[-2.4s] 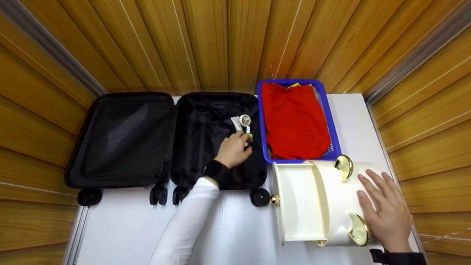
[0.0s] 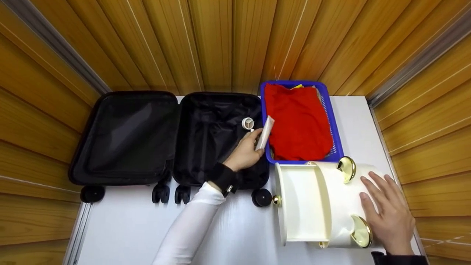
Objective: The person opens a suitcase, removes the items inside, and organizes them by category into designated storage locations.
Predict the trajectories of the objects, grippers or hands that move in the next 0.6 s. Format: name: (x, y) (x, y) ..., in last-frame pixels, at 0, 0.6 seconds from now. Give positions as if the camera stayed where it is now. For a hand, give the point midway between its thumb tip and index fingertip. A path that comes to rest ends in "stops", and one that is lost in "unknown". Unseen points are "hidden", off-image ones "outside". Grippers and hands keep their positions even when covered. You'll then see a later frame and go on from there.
beige TWG cosmetic tube: (265, 133) (301, 173)
left hand: (267, 141) (297, 175)

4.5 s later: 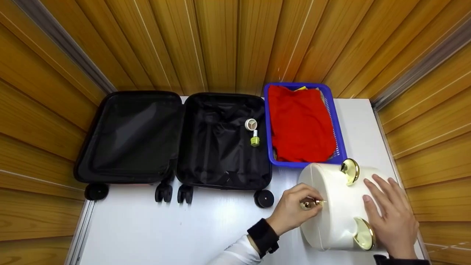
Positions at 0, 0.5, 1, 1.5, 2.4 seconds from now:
cream middle drawer with gold knob: (308, 205) (308, 205) (307, 204) (309, 206) (295, 207)
left hand: (326, 206) (320, 201) (313, 208) (308, 208) (279, 209)

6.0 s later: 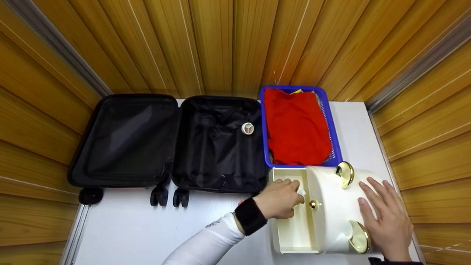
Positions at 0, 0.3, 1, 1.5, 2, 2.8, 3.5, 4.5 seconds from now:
yellow-green nail polish bottle: (300, 193) (301, 202) (299, 203) (296, 205) (296, 205) (296, 205) hidden hidden
cream middle drawer with gold knob: (293, 211) (293, 211) (293, 211) (293, 211) (292, 210) (299, 210) (306, 209) (303, 207)
left hand: (298, 208) (300, 213) (302, 209) (284, 194) (275, 211) (288, 212) (307, 212) (305, 209)

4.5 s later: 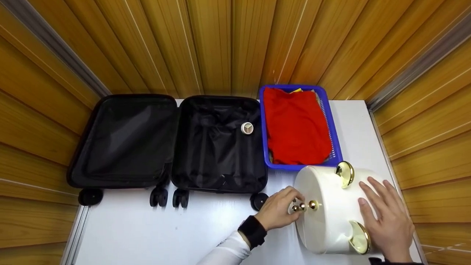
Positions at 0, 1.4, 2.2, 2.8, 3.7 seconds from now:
cream bottom drawer with gold knob: (297, 208) (296, 210) (288, 210) stops
left hand: (305, 209) (294, 210) (277, 208) (274, 209) (264, 145)

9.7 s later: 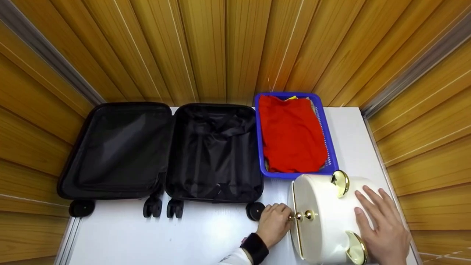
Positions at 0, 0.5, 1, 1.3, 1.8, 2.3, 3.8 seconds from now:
cream cosmetic organizer with gold trim: (342, 219) (342, 219) (342, 219) (342, 219) (345, 219) (364, 214) (370, 126)
left hand: (294, 220) (295, 220) (260, 205) (235, 202) (230, 206) stops
right hand: (361, 203) (360, 203) (361, 215) (306, 234) (320, 216) (356, 226) (381, 129)

